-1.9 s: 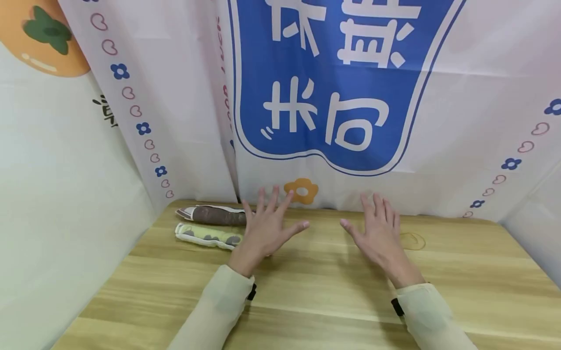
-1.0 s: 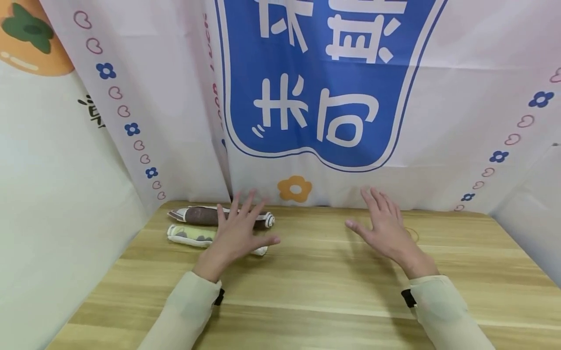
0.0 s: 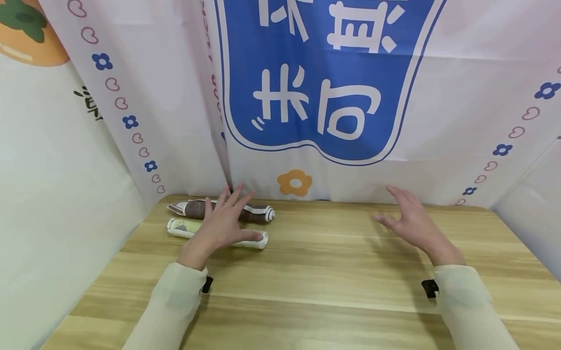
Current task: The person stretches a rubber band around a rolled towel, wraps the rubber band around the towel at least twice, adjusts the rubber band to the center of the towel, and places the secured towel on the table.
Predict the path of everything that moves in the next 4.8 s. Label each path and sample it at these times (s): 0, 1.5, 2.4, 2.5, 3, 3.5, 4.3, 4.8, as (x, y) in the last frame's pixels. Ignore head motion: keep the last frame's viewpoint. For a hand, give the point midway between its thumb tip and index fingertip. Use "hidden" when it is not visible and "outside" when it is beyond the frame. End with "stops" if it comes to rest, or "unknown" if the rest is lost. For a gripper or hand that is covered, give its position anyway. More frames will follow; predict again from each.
rolled yellow patterned towel: (216, 233) (216, 233) (219, 233) (219, 233) (221, 233) (230, 235) (249, 235) (260, 235)
thin yellow rubber band: hidden (395, 224) (395, 224) (395, 223) (397, 222) (395, 222) (377, 220) (361, 219)
left hand: (250, 213) (245, 221) (238, 235) (238, 234) (243, 235) (255, 234) (273, 233) (282, 231)
right hand: (372, 202) (401, 218) (396, 227) (397, 225) (394, 217) (389, 211) (376, 207) (360, 207)

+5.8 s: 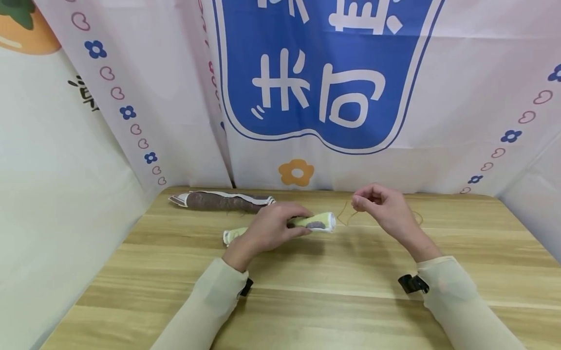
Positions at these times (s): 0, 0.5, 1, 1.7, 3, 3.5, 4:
thin yellow rubber band: (347, 212) (338, 212) (331, 215) (322, 218) (315, 210) (319, 213) (310, 213)
left hand: (304, 224) (308, 225) (310, 226) (311, 222) (294, 200) (298, 203) (293, 198)
right hand: (346, 200) (335, 203) (326, 209) (321, 215) (314, 221) (316, 223) (305, 238)

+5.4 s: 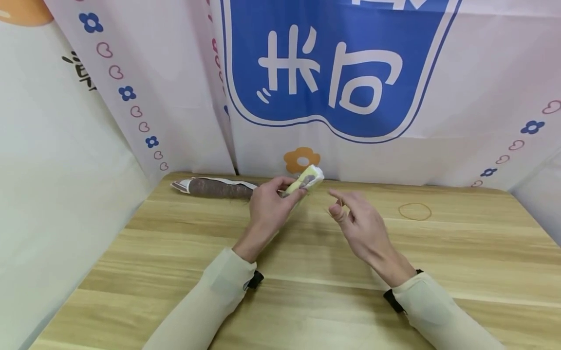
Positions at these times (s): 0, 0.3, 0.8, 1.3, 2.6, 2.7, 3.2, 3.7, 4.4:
rolled yellow patterned towel: (279, 209) (282, 208) (285, 209) (287, 209) (285, 214) (285, 215) (288, 211) (290, 213) (288, 223)
thin yellow rubber band: (318, 195) (320, 200) (325, 200) (325, 198) (320, 211) (320, 212) (324, 215) (324, 218) (325, 220)
left hand: (294, 187) (297, 186) (303, 189) (304, 192) (310, 212) (310, 213) (314, 217) (317, 215) (312, 213)
right hand: (322, 198) (317, 203) (322, 197) (325, 197) (319, 206) (318, 207) (314, 217) stops

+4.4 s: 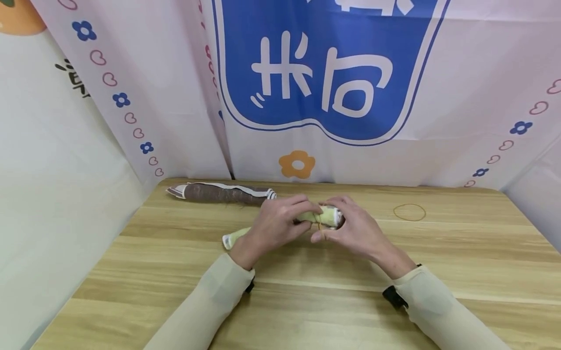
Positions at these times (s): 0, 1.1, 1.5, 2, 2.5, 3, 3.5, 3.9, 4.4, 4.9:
thin yellow rubber band: (320, 223) (316, 208) (315, 206) (316, 208) (317, 211) (317, 213) (317, 207) (308, 205) stops
left hand: (307, 215) (301, 194) (299, 192) (301, 193) (301, 192) (302, 193) (300, 191) (292, 186) (293, 186) (290, 182)

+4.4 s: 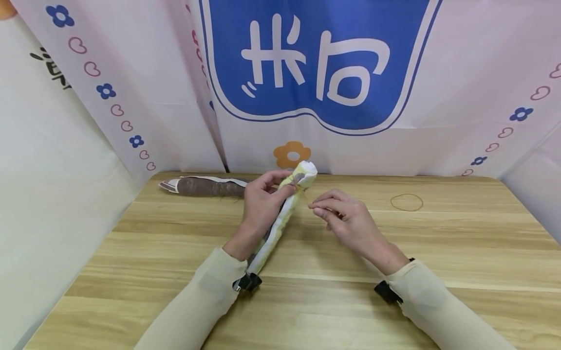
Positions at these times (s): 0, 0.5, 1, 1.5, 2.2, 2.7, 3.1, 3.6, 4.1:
rolled yellow patterned towel: (280, 219) (279, 215) (275, 214) (268, 213) (278, 214) stops
thin yellow rubber band: (304, 196) (306, 198) (302, 195) (296, 188) (311, 196) (310, 198) (303, 201) (306, 202) (305, 197)
left hand: (287, 179) (284, 175) (278, 171) (271, 170) (290, 180) (294, 182) (288, 183) stops
right hand: (305, 211) (308, 211) (310, 220) (303, 218) (313, 205) (312, 212) (302, 228) (308, 224) (309, 207)

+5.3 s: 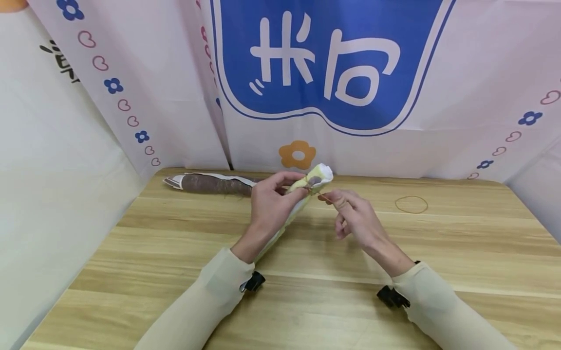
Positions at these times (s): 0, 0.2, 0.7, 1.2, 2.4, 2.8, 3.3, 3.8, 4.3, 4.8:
rolled yellow patterned towel: (284, 214) (284, 212) (283, 213) (279, 212) (275, 216) (278, 215) (279, 216) (281, 219) (282, 222) (281, 229)
thin yellow rubber band: (321, 195) (322, 193) (319, 193) (316, 195) (319, 206) (320, 209) (323, 213) (323, 215) (323, 216) (319, 217)
left hand: (299, 183) (301, 184) (302, 186) (302, 191) (306, 207) (309, 210) (311, 217) stops
right hand: (318, 193) (318, 196) (317, 197) (318, 196) (316, 201) (313, 202) (310, 216) stops

